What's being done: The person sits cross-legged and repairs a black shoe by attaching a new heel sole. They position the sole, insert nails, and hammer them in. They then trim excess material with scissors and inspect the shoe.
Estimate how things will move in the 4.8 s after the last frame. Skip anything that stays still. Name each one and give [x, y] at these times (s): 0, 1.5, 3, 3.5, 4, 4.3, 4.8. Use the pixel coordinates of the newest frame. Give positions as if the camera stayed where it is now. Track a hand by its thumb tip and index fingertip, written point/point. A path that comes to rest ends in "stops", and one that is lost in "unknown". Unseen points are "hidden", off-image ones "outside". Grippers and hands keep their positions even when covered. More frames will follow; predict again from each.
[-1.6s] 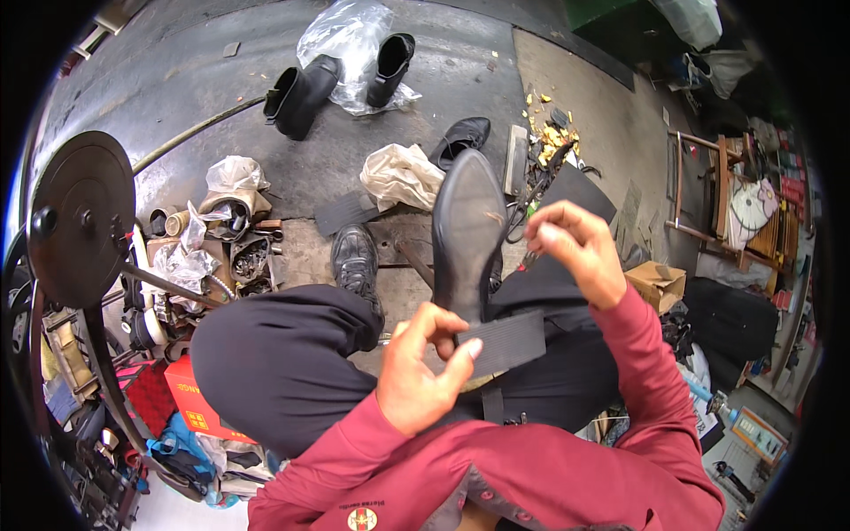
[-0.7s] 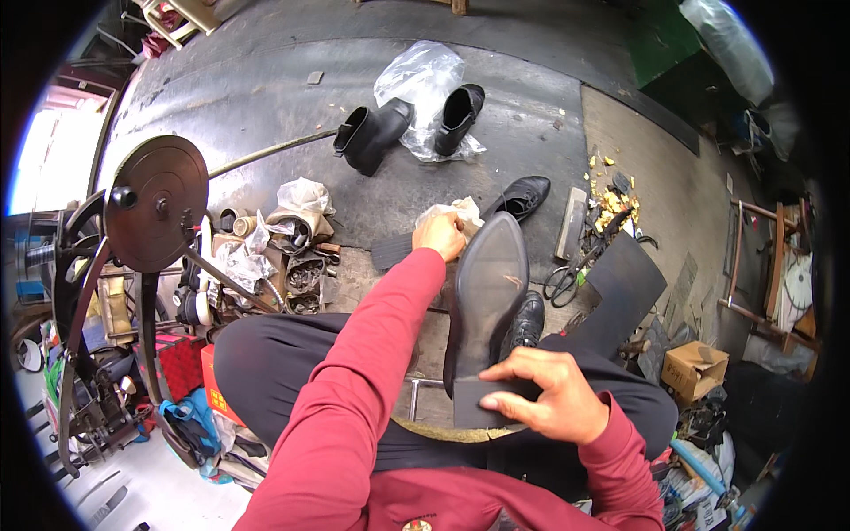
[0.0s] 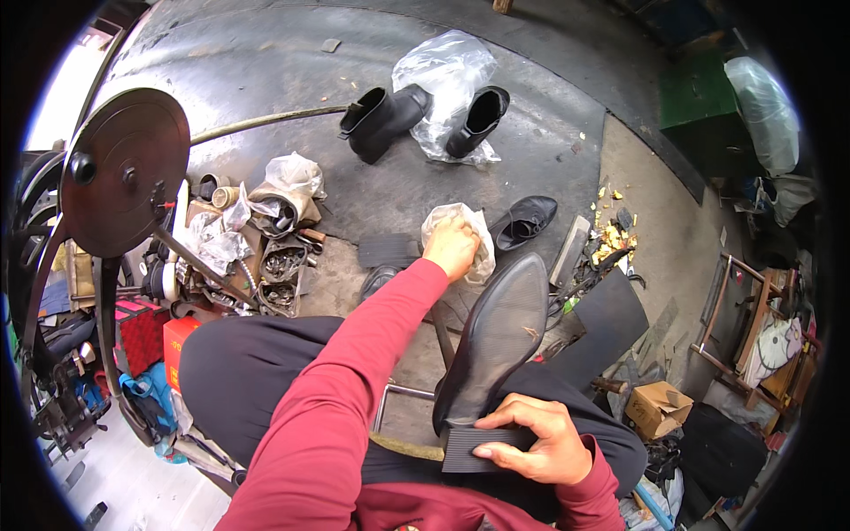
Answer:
black ribbed rubber heel piece: [483, 449] [481, 451] [481, 448] [481, 448] [483, 446] [481, 437] [491, 420]
plastic bag of nails: [460, 236] [387, 192] stops
left hand: [470, 251]/[470, 244] [388, 197]/[385, 194] [383, 186]/[389, 191] [384, 187]/[388, 191] [367, 168]/[372, 176] [382, 158]/[386, 165] [378, 356]/[390, 349]
right hand: [478, 456]/[481, 426] [474, 457]/[480, 428] [477, 452]/[483, 424] [476, 454]/[482, 425] [476, 451]/[483, 421] [478, 440]/[485, 412] [496, 413]/[489, 391]

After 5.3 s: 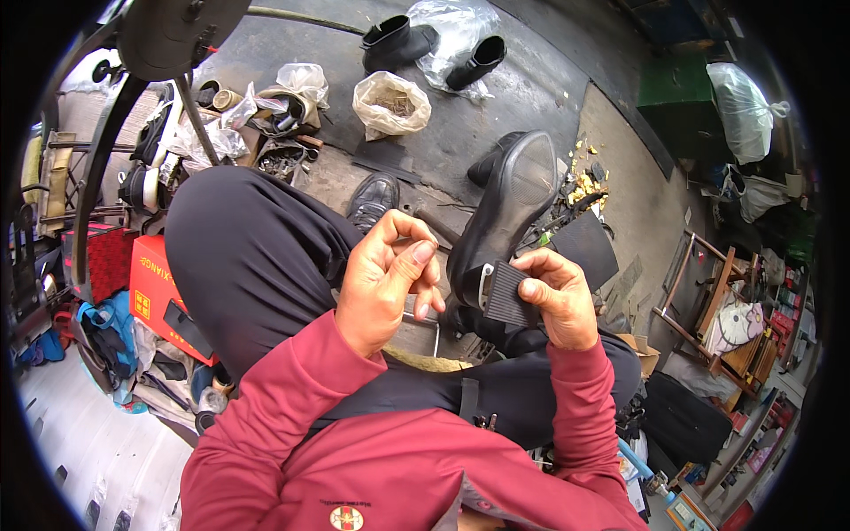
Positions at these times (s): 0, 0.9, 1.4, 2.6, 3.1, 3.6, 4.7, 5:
black ribbed rubber heel piece: [513, 295] [500, 297] [499, 297] [489, 297] [477, 283] [421, 239] [467, 272] [498, 282]
wooden-handled hammer: hidden hidden hidden hidden hidden [494, 323] [630, 386] [677, 407]
left hand: [427, 243]/[429, 244] [463, 268]/[467, 255] [459, 271]/[465, 256] [451, 275]/[460, 260] [443, 253]/[448, 241] [395, 214]/[405, 203] [436, 243]/[443, 234] [463, 254]/[470, 244]
right hand: [519, 284]/[514, 264] [498, 291]/[498, 273] [494, 290]/[494, 274] [488, 289]/[491, 272] [654, 282]/[649, 266] [482, 333]/[482, 328] [632, 386]/[651, 375] [691, 407]/[690, 373]

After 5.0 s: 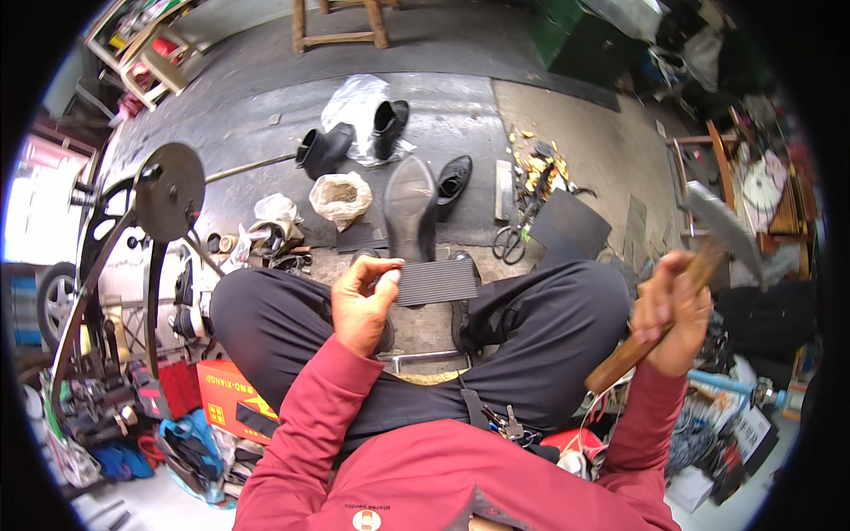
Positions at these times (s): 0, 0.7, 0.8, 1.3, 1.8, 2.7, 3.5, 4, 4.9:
wooden-handled hammer: [680, 295] [460, 283] [466, 279] [462, 289] [488, 256] [476, 261] stops
small metal nail: [400, 268] [416, 272] [419, 271] [419, 272] [417, 270] hidden hidden hidden hidden
left hand: [396, 273]/[398, 264] [415, 281]/[415, 270] [416, 281]/[416, 271] [417, 280]/[417, 270] [415, 278]/[417, 269] [448, 327]/[412, 267] [457, 321]/[411, 259] [452, 323]/[420, 267] [445, 324]/[408, 274]
right hand: [687, 283]/[664, 251] [463, 302]/[443, 252] [464, 303]/[447, 248] [463, 310]/[445, 256] [462, 267]/[459, 245] [439, 278]/[446, 255] [447, 272]/[454, 248] [436, 279]/[445, 254] [440, 271]/[449, 249]

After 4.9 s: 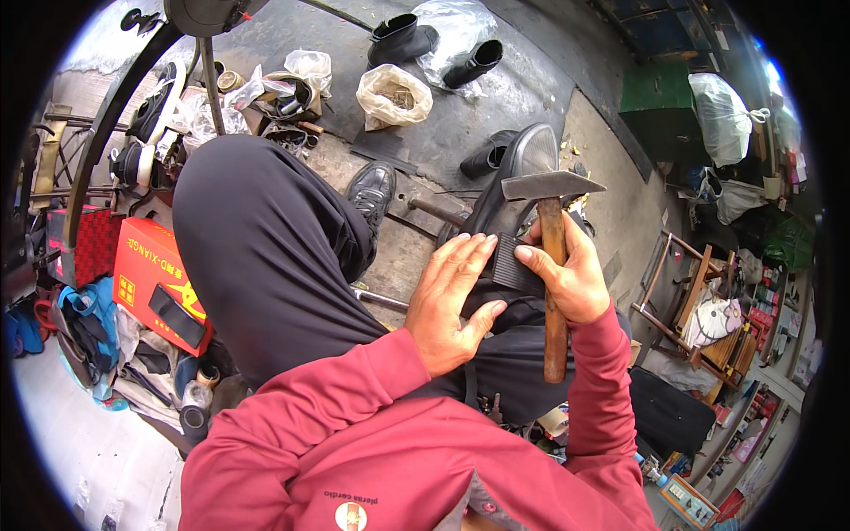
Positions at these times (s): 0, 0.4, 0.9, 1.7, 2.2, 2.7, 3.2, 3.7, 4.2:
wooden-handled hammer: [554, 259] [557, 258] [546, 263] [571, 298] [556, 290] [561, 283] [585, 289] [556, 271] [558, 273]
left hand: [496, 305]/[492, 239] [492, 301]/[494, 232] [509, 308]/[504, 238] [505, 302]/[500, 236] [504, 303]/[499, 238] [505, 303]/[503, 237] [505, 304]/[501, 238] [513, 307]/[504, 230] [521, 306]/[513, 229]
right hand: [518, 252]/[533, 234] [518, 251]/[534, 234] [509, 255]/[525, 236] [557, 308]/[576, 249] [555, 292]/[579, 228] [551, 290]/[574, 227] [571, 282]/[577, 241] [529, 258]/[536, 238] [538, 255]/[545, 240]

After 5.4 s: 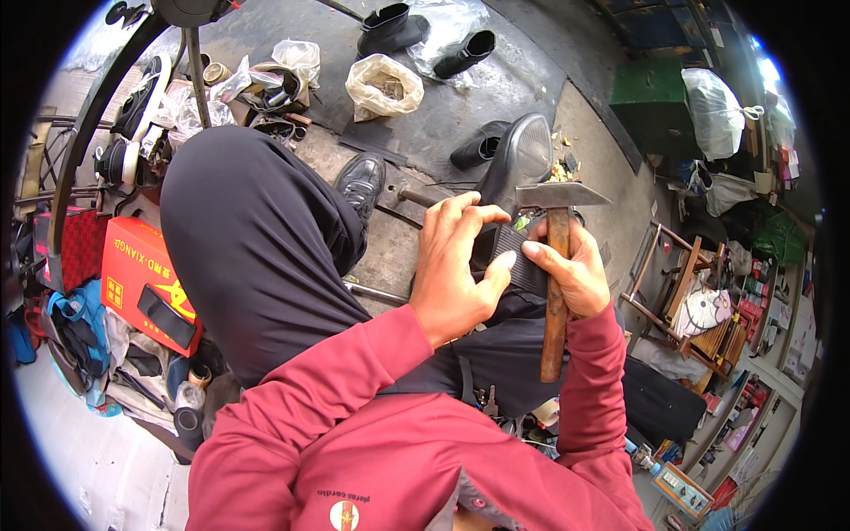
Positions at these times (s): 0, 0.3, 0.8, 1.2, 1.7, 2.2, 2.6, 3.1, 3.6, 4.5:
wooden-handled hammer: [558, 265] [555, 266] [554, 265] [587, 272] [548, 265] [560, 264] [576, 275] [568, 276] [574, 281] [568, 260]
left hand: [503, 260]/[501, 219] [506, 245]/[501, 223] [502, 242]/[496, 226] [503, 243]/[499, 229] [497, 236]/[494, 222] [495, 237]/[495, 228] [491, 238]/[492, 223] [498, 248]/[494, 223] stops
right hand: [526, 246]/[536, 232] [522, 247]/[531, 233] [520, 250]/[530, 236] [567, 261]/[568, 230] [540, 280]/[544, 230] [554, 276]/[567, 213] [556, 280]/[573, 222] [556, 292]/[574, 238] [555, 282]/[570, 223] [559, 272]/[560, 237]

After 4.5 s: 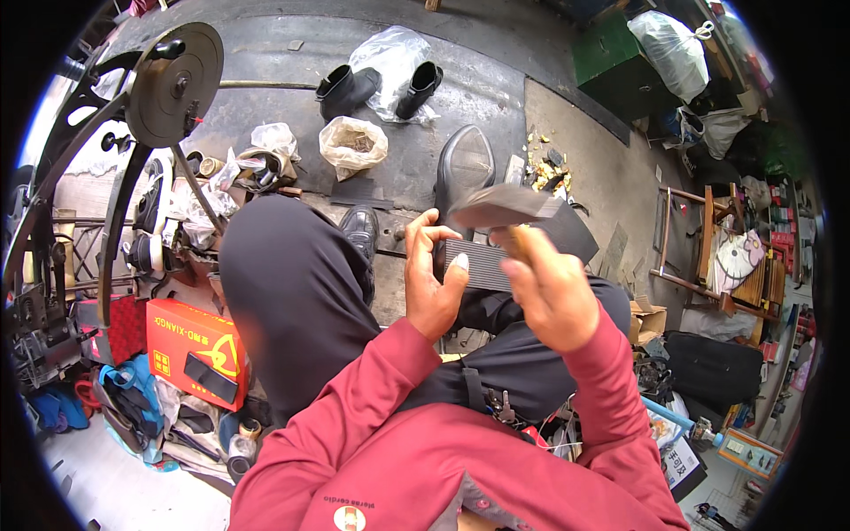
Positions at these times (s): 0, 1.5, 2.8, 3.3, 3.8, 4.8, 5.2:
black ribbed rubber heel piece: [483, 265] [469, 276] [491, 264] [498, 264] [505, 261] [477, 276] [465, 290]
black pointed shoe with worn sole: [464, 182] [458, 187] [446, 213] [446, 214] [446, 213] [460, 196] [458, 215]
left hand: [462, 265]/[454, 241] [469, 319]/[446, 249] [462, 334]/[450, 267] [455, 322]/[455, 276] [479, 301]/[472, 297] [468, 298]/[442, 314] [456, 318]/[432, 321]
right hand: [516, 266]/[510, 233] [484, 272]/[488, 245] [499, 254]/[512, 229] [505, 253]/[517, 227] [510, 251]/[522, 224] [486, 264]/[497, 245] [484, 279]/[490, 258]

